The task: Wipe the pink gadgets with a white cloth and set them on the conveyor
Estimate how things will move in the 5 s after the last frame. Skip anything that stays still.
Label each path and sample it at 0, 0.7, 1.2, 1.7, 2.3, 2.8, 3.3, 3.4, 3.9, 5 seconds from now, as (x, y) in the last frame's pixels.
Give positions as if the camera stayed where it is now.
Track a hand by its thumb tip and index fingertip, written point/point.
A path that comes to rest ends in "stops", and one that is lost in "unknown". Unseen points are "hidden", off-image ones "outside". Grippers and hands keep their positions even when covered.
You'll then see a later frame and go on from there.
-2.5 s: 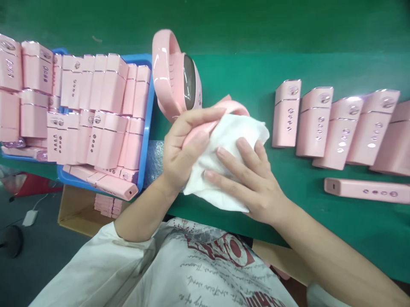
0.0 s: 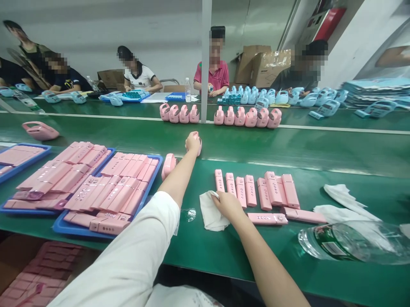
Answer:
white cloth: (213, 211) (212, 210) (210, 207) (220, 180) (201, 182) (199, 184) (212, 186) (212, 186) (213, 186) hidden
pink speaker with handle: (169, 166) (169, 166) (169, 166) (189, 186) (182, 184) (183, 183) (188, 184) stops
pink rectangular microphone: (220, 182) (217, 178) (213, 149) (213, 160) stops
left hand: (198, 135)/(198, 131) (225, 171)/(219, 158) (213, 157)/(208, 147) (185, 173)/(186, 165) (187, 167)/(198, 172) (185, 167)/(198, 172) (177, 160)/(194, 168) (177, 160)/(194, 169) (179, 161)/(197, 173) (191, 175)/(200, 170)
right hand: (213, 194)/(215, 201) (213, 195)/(213, 200) (212, 193)/(214, 201) (221, 183)/(218, 184) (197, 198)/(192, 182) (194, 200)/(187, 185) (209, 188)/(206, 196) (210, 188)/(209, 199) (211, 190)/(209, 199) unknown

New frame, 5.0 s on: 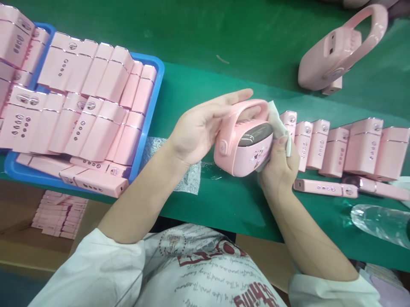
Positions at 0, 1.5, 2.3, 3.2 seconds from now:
white cloth: hidden (265, 134) (273, 136) outside
pink speaker with handle: (244, 140) (241, 142) (247, 139) (258, 148)
left hand: (230, 108)/(258, 98) (253, 112)/(267, 100) (242, 108)/(263, 97) (258, 116)/(263, 103)

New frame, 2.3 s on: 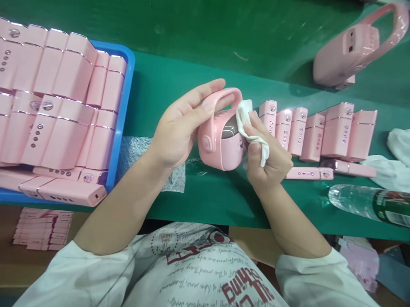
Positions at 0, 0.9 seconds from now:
white cloth: (249, 128) (377, 105)
pink speaker with handle: (222, 134) (233, 141)
left hand: (215, 101)/(234, 88) (229, 108)/(237, 95)
right hand: (252, 146)/(245, 124) outside/(408, 88)

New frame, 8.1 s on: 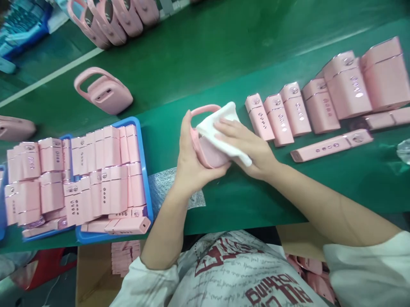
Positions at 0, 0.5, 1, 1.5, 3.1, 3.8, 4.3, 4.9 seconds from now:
white cloth: (221, 130) (247, 138) (255, 147) (241, 146) (239, 128) (218, 139) (205, 148) (196, 160)
pink speaker with handle: (209, 141) (191, 139) (177, 78) (180, 65) (223, 35) stops
pink speaker with handle: (108, 92) (108, 92) (108, 92) (108, 92) hidden (200, 160) (194, 160) (192, 161)
pink rectangular microphone: (259, 117) (259, 117) (259, 117) (240, 109) (251, 37) stops
left hand: (231, 163)/(194, 113) (162, 125)/(185, 120) (197, 83)/(170, 62) (200, 86)/(175, 54) unknown
right hand: (230, 153)/(213, 139) (251, 130)/(242, 142) (252, 140)/(251, 122) (238, 133)/(231, 128) (235, 111)/(241, 109) (222, 147)/(206, 138) (209, 172)/(187, 158) (206, 176)/(184, 165)

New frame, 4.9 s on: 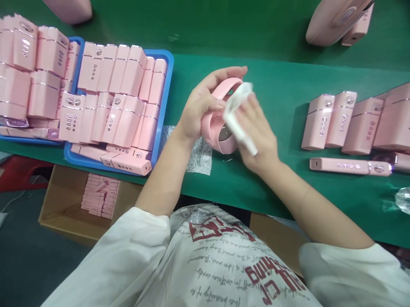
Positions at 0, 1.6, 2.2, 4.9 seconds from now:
white cloth: (238, 115) (255, 105) (269, 115) (312, 79)
pink speaker with handle: (222, 121) hidden (231, 116) (248, 107)
right hand: (234, 139)/(227, 113) (234, 140)/(236, 112) (264, 120)/(253, 132) (292, 124)/(303, 71)

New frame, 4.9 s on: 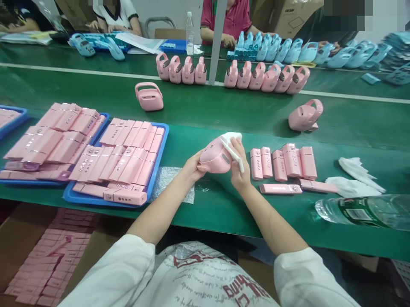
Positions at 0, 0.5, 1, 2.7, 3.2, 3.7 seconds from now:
white cloth: (233, 147) (233, 148) (253, 171) hidden hidden hidden
pink speaker with handle: (215, 156) (213, 160) (216, 122) hidden (212, 130) (212, 130)
pink speaker with handle: (149, 97) (149, 97) (149, 97) hidden (187, 224) (200, 182)
left hand: (210, 151)/(213, 147) (209, 156)/(211, 148) (213, 115)/(219, 102) unknown
right hand: (232, 164)/(228, 144) (234, 165)/(222, 150) (248, 167)/(254, 163) unknown

